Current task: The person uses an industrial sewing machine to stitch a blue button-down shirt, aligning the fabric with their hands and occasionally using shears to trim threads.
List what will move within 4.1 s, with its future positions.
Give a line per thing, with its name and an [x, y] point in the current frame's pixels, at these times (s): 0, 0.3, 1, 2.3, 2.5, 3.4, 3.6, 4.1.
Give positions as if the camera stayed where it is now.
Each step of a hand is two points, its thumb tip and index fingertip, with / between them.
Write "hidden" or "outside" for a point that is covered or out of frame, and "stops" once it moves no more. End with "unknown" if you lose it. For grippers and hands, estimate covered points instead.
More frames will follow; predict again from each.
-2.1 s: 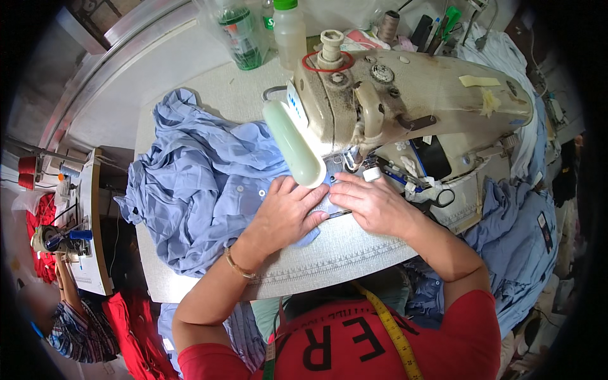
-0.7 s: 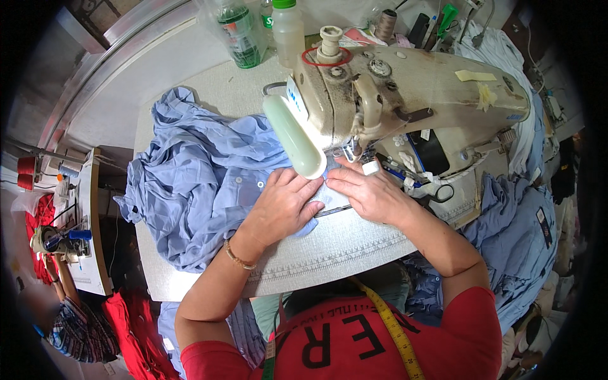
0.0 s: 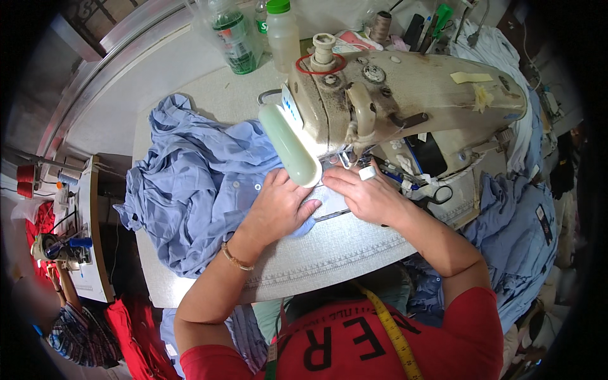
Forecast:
light blue button-down shirt: [209, 182] [208, 182] [204, 181] [209, 210] [210, 212] [213, 209] [214, 209] [208, 205]
blue-handled thread snips: [394, 177] [394, 177] hidden [362, 193] [382, 197] stops
left hand: [316, 204]/[314, 178] [312, 195]/[311, 170] [299, 145]/[299, 137] [296, 227]/[295, 208] [304, 253]/[307, 236] [311, 257]/[314, 246] [310, 252]/[311, 244] [268, 199]/[274, 198]
right hand: [347, 191]/[327, 181] [345, 188]/[326, 176] [383, 181]/[368, 163] [366, 196]/[360, 180] [344, 225]/[342, 218] [328, 223]/[315, 215] [329, 217]/[313, 212] [310, 208]/[309, 202]

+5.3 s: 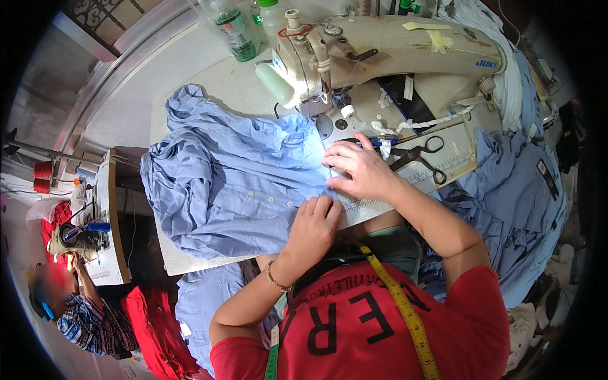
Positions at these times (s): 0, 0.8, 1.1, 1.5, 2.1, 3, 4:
light blue button-down shirt: [233, 176] [226, 168] [225, 165] [224, 162] [222, 157] stops
left hand: [330, 223]/[338, 205] [316, 138]/[313, 130] [313, 133]/[310, 127] [307, 129]/[307, 119] [304, 123]/[302, 114] [307, 120]/[305, 107] [327, 165]/[322, 141]
right hand: [331, 185]/[327, 164] [332, 186]/[330, 157] [334, 184]/[331, 166] [332, 176]/[329, 159] [330, 167]/[327, 148] stops

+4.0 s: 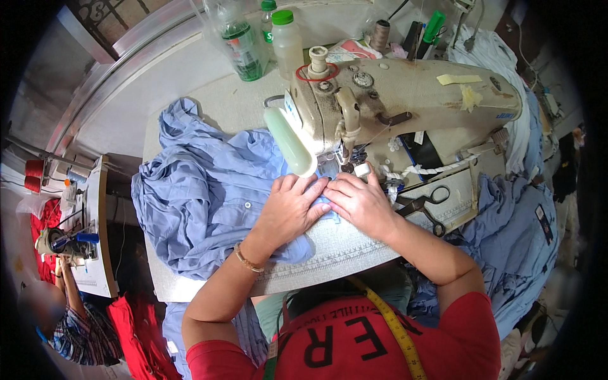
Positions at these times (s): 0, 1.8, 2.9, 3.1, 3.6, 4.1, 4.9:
right hand: [331, 205]/[329, 190] [520, 117]/[507, 108] [521, 113]/[510, 105] [523, 107]/[514, 103] stops

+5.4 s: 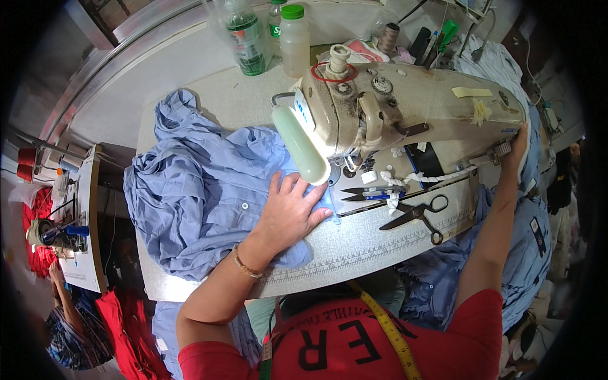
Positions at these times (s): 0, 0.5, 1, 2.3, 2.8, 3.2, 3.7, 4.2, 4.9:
right hand: [524, 122]/[515, 116] [523, 123]/[513, 117] [515, 132]/[507, 124] [335, 216]/[337, 196] stops

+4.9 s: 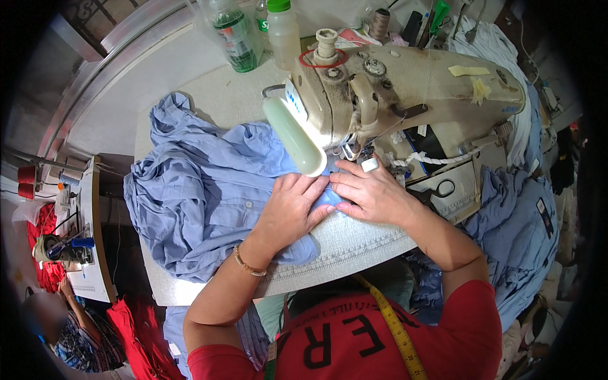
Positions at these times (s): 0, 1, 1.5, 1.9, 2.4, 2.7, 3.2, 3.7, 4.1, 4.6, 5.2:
left hand: [331, 210]/[325, 181] [328, 206]/[324, 179] [327, 200]/[322, 174] [326, 202]/[322, 176] [327, 203]/[323, 176] [327, 202]/[323, 176] [327, 200]/[321, 174] [326, 204]/[322, 181] [326, 202]/[321, 180] [326, 197]/[320, 175] [325, 196]/[320, 173]
right hand: [339, 207]/[339, 190] [339, 206]/[337, 188] [337, 199]/[336, 182] [338, 197]/[334, 180] [337, 197]/[334, 180] [337, 197]/[334, 180] [338, 191]/[333, 174] [336, 192]/[335, 182] [336, 189]/[335, 180] [335, 185]/[334, 176] [336, 185]/[331, 174]

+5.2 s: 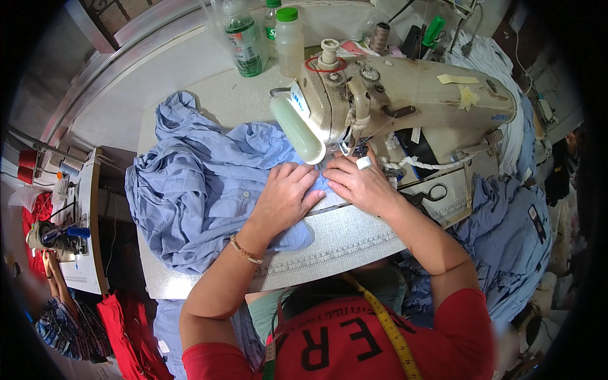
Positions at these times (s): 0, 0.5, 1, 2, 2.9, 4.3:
light blue button-down shirt: [214, 181] [211, 184] [214, 181] [214, 182] [212, 183] [212, 198]
left hand: [321, 196]/[317, 174] [317, 193]/[314, 174] [317, 191]/[316, 175] [314, 189]/[314, 174] [317, 200]/[311, 172] [294, 173]/[302, 171]
right hand: [332, 186]/[328, 176] [381, 174]/[384, 160] [449, 167]/[453, 153] [508, 86]/[505, 85] [512, 107]/[505, 103] [405, 214]/[394, 201]

